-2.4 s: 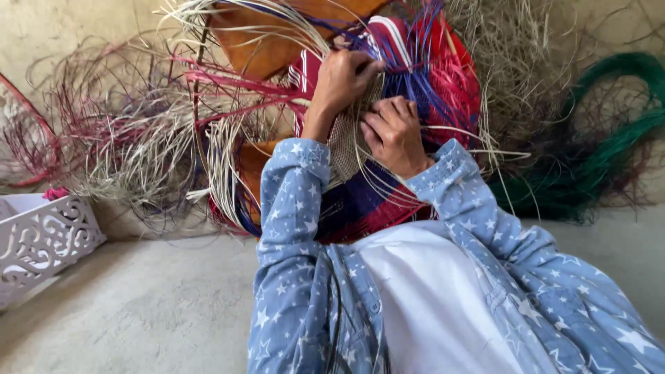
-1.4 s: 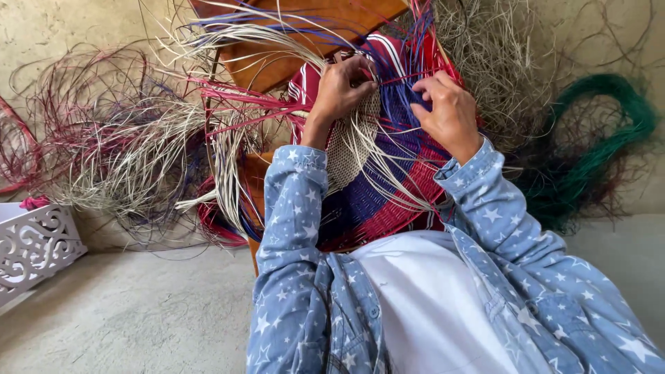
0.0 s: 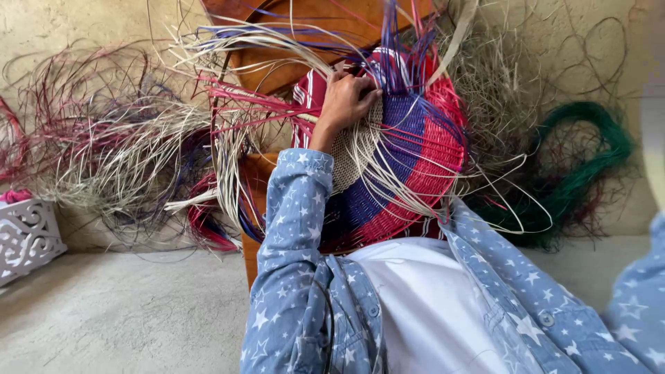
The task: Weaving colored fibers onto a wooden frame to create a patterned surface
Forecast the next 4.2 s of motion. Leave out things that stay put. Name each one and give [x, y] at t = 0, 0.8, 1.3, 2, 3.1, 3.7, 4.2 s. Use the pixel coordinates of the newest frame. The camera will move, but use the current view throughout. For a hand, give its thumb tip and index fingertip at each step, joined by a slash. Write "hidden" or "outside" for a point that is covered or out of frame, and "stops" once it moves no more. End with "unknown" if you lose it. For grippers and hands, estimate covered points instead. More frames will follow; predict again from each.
bunch of blue fibers: [397, 57] [397, 57] [396, 40] [406, 48] [415, 49] [407, 46] [433, 62]
left hand: [380, 95]/[374, 92] [383, 94]/[373, 96] [376, 79]/[373, 82] [381, 90]/[376, 89] stops
right hand: [567, 65]/[561, 57] [547, 177]/[555, 175] [407, 70]/[404, 59] [407, 92]/[397, 72] [389, 82]/[394, 77] [385, 78]/[389, 76] [393, 107]/[397, 99]

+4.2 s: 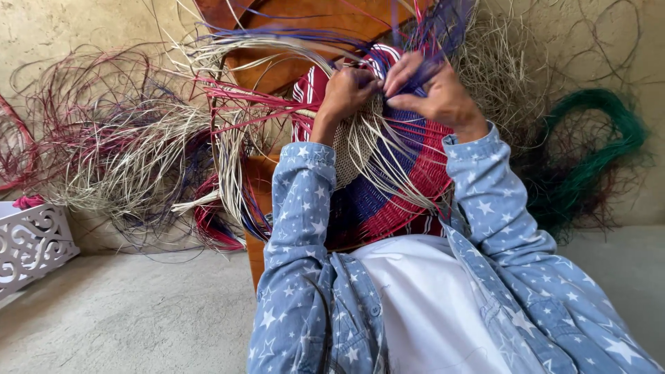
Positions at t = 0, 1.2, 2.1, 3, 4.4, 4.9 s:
bunch of blue fibers: [428, 57] [417, 58] [414, 61] [405, 66] [399, 67] [390, 56]
left hand: [377, 84]/[374, 86] [387, 88]/[384, 81] [391, 85]/[388, 86] [389, 95]/[388, 89] [391, 80]/[389, 80] [395, 89]/[391, 84]
right hand: [389, 103]/[394, 95] [387, 67]/[393, 70] [397, 89]/[402, 87] [396, 75]/[401, 80] [395, 87]/[405, 79] [398, 57]/[406, 55]

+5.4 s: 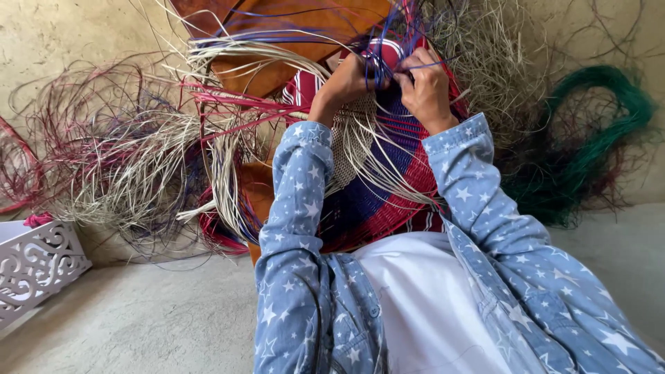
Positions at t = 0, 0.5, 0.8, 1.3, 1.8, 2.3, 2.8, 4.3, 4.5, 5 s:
left hand: [386, 86]/[383, 72] [387, 72]/[376, 78] [391, 82]/[384, 76] [388, 83]/[388, 77] [397, 83]/[393, 72] [388, 77]/[386, 69] [387, 79]/[385, 69] [392, 77]/[391, 69] [388, 76]/[392, 68] [394, 80]/[396, 70]
right hand: [397, 75]/[399, 74] [386, 82]/[392, 81] [397, 75]/[400, 74] [392, 74]/[401, 72] [395, 94]/[397, 88] [392, 68]/[395, 61] [395, 80]/[395, 74] [398, 64]/[402, 59] [399, 55]/[406, 54] [408, 86]/[411, 84]

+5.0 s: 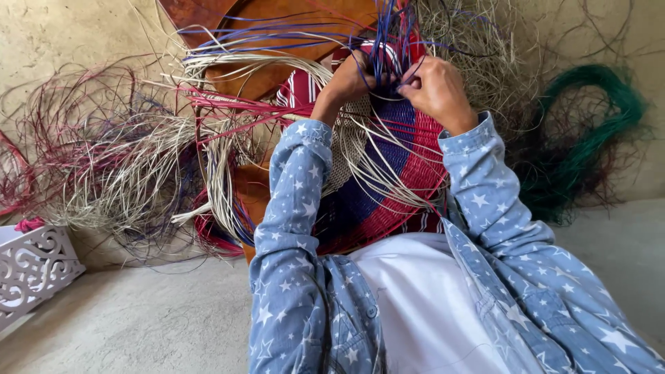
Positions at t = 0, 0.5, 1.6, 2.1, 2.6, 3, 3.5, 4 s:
bunch of blue fibers: [384, 50] [384, 51] [388, 51] [390, 45] [395, 30] [428, 15] [477, 1] [527, 4]
left hand: [392, 79]/[394, 69] [388, 79]/[392, 69] [387, 75]/[377, 72] [394, 67]/[373, 68] [383, 60]/[371, 53] [395, 65]/[378, 62] [421, 47]/[406, 16] [479, 8]/outside
right hand: [407, 85]/[409, 84] [401, 69]/[410, 74] [401, 76]/[406, 75] [386, 95]/[408, 64] [386, 64]/[384, 67] [444, 21]/outside [477, 5]/outside [491, 46]/[481, 15]

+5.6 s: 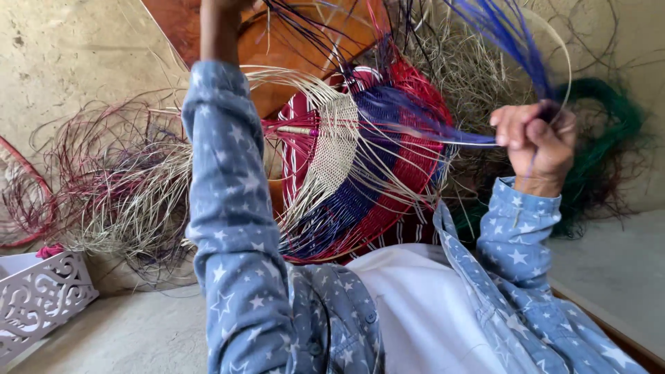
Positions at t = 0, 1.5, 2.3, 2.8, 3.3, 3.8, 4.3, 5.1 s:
bunch of blue fibers: [525, 78] [265, 163] [338, 138] [206, 271] [136, 334] [230, 244] [198, 257] [215, 248]
left hand: [294, 12]/[267, 7] [271, 197]/[289, 197] [354, 200]/[349, 152] [145, 254]/[159, 251] [145, 330]/[134, 311] [255, 260]/[268, 258] [221, 261]/[231, 261] [228, 257]/[238, 257]

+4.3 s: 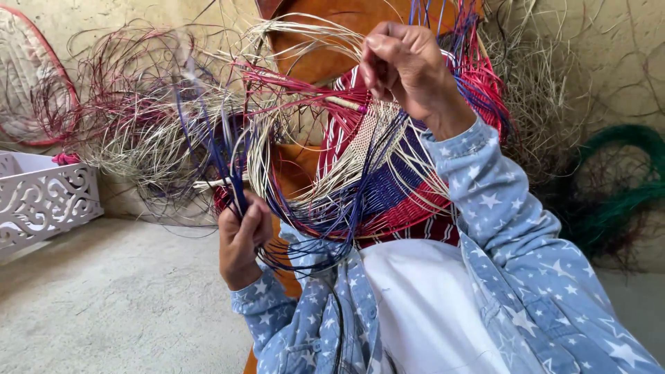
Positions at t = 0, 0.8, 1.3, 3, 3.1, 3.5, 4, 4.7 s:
round red, blue and cream woven piece on a frame: [400, 154] [400, 154] [400, 154] [412, 161] [413, 161] [417, 165] stops
bunch of blue fibers: [239, 197] [250, 196] [217, 198] hidden [414, 30] [429, 97] [439, 108] [431, 106]
left hand: [260, 208]/[269, 211] [260, 208]/[268, 210] [228, 208]/[235, 208] unknown
right hand: [367, 48]/[366, 62] [373, 16]/[366, 39] [411, 24]/[397, 22] [386, 163]/[380, 147] [388, 163]/[380, 146] [396, 166]/[390, 148] [460, 107]/[469, 108] [455, 69]/[447, 67]

